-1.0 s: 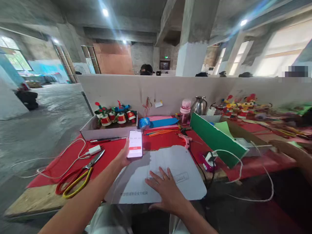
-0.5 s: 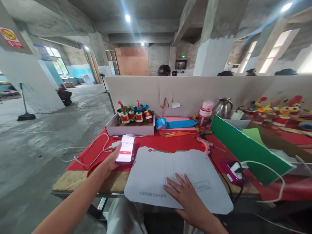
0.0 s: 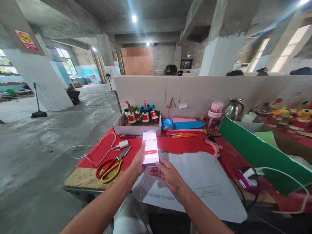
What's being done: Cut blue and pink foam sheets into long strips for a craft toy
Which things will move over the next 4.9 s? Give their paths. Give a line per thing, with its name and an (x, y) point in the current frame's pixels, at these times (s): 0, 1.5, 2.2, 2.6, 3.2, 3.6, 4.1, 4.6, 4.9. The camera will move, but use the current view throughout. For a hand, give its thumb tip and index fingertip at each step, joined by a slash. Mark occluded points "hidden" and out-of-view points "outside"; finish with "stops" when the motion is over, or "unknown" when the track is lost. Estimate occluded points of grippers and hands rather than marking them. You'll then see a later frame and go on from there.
smartphone: (151, 148) (138, 150) (127, 151) stops
white charger with cable: (123, 144) (123, 144) (108, 135) (109, 135) (112, 137) stops
white cardboard sheet with red logo: (190, 182) (190, 182) (190, 182) (190, 182) (174, 183) (173, 184) (173, 185) (165, 190) (165, 190)
left hand: (143, 140)/(155, 146) (121, 156)/(123, 150) (105, 151)/(111, 145) unknown
right hand: (154, 160)/(150, 160) (137, 158)/(139, 157) (125, 158)/(128, 154) (152, 170)/(151, 159) (169, 214)/(157, 193) (171, 215)/(158, 194) (165, 224)/(159, 195) (184, 156)/(180, 160) (185, 151)/(183, 158)

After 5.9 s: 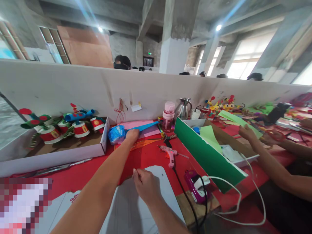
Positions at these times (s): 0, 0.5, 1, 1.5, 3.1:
blue foam sheet: (145, 127) (147, 141) (127, 217) (127, 211) (130, 191)
left hand: (141, 135)/(139, 131) (121, 159)/(122, 160) outside/(117, 222) (102, 226)/(115, 212) (112, 202)/(121, 198)
right hand: (135, 169)/(134, 179) (156, 156)/(147, 164) outside outside/(114, 215) outside

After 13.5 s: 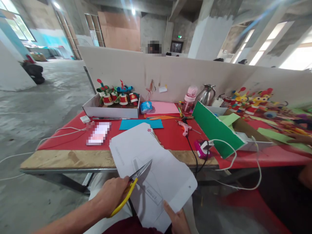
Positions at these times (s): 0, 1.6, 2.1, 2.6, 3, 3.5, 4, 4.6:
red and yellow handled scissors: (132, 181) hidden hidden (134, 183) (140, 176) (143, 177) stops
white cardboard sheet with red logo: hidden (131, 132) (151, 138) (150, 144) (153, 147) (160, 149) (161, 153) (162, 158)

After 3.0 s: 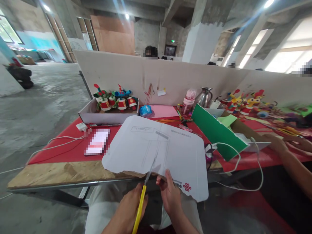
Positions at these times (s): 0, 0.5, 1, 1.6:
red and yellow handled scissors: (144, 187) (148, 188) (151, 188) (148, 188)
white cardboard sheet with red logo: (157, 155) (164, 156) (165, 161) (167, 166)
left hand: (145, 195)/(147, 195) (151, 192)/(150, 202) (148, 207)/(152, 202) (147, 197)/(147, 202)

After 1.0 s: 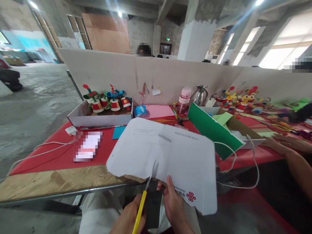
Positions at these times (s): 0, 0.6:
left hand: (142, 212)/(146, 206) (141, 200)/(143, 205)

